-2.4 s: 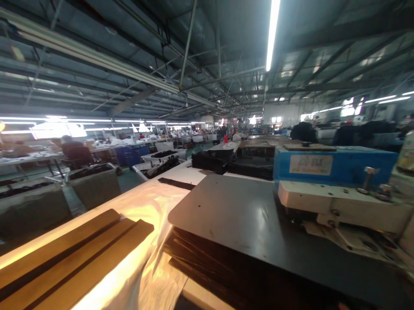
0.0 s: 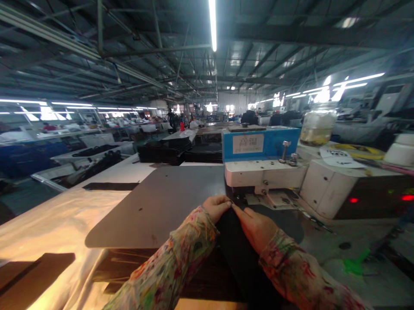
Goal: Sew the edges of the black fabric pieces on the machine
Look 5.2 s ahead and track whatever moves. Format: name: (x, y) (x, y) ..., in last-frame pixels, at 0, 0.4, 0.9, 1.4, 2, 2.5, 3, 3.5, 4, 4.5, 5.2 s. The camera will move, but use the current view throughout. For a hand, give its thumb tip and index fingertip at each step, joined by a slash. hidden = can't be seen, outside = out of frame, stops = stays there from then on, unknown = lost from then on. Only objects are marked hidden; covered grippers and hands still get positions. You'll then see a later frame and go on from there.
black fabric strip: (241, 253) (242, 255) (249, 257) (250, 251) (250, 248) (250, 245) (248, 242) (247, 240) (246, 239) (245, 237) (244, 235)
left hand: (232, 204)/(232, 207) (227, 208)/(229, 207) (237, 217)/(237, 208) (240, 212)/(237, 204) stops
right hand: (243, 219)/(231, 205) (245, 219)/(234, 212) (243, 207)/(237, 205) (242, 205)/(239, 203) (241, 201)/(236, 200) stops

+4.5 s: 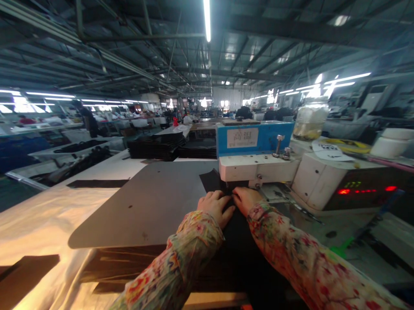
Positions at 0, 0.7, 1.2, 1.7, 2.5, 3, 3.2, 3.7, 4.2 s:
black fabric strip: (239, 231) (238, 229) (237, 223) (236, 219) (235, 214) (234, 204) (231, 199) (225, 191) (217, 182)

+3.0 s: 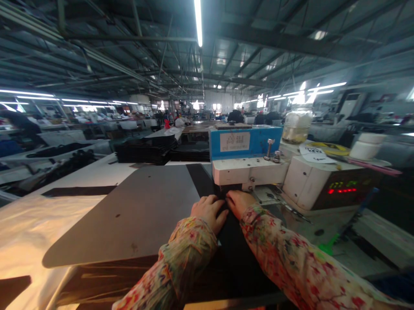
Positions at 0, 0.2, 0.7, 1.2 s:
black fabric strip: (228, 208) (225, 203) (219, 195) (211, 186)

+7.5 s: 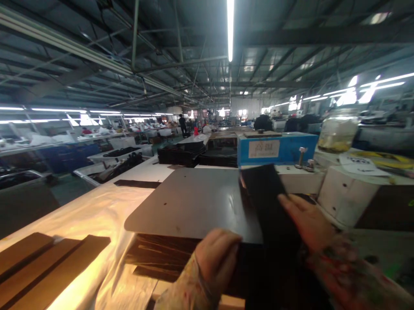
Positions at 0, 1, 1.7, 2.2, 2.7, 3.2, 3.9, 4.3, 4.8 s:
black fabric strip: hidden (251, 249) (251, 251) (264, 247) (266, 248) (263, 244) (262, 240) (260, 237) (259, 233)
left hand: (238, 251)/(247, 243) (242, 201)/(245, 205) (243, 203)/(245, 209) (253, 214)/(253, 208) (255, 214)/(252, 206) stops

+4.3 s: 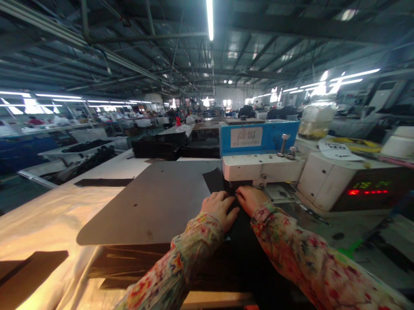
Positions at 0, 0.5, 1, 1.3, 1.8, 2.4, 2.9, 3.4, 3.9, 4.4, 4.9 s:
black fabric strip: (243, 231) (242, 227) (241, 221) (241, 219) (238, 210) (231, 194) (221, 185) (214, 179) (211, 174) (206, 171) hidden
left hand: (239, 210)/(236, 200) (239, 210)/(237, 200) (239, 209)/(237, 200) (239, 209)/(237, 200) (238, 208)/(237, 200) (238, 208)/(237, 200) (238, 209)/(237, 201) (235, 208)/(236, 199) (224, 200)/(230, 195) (212, 186)/(215, 185) unknown
right hand: (238, 194)/(236, 194) (238, 194)/(236, 195) (238, 194)/(237, 195) (238, 194)/(237, 195) (237, 194)/(238, 196) (237, 194)/(237, 196) (238, 194)/(238, 196) (237, 193)/(238, 196) (237, 193)/(238, 195) (240, 211)/(236, 211) (241, 213)/(237, 214)

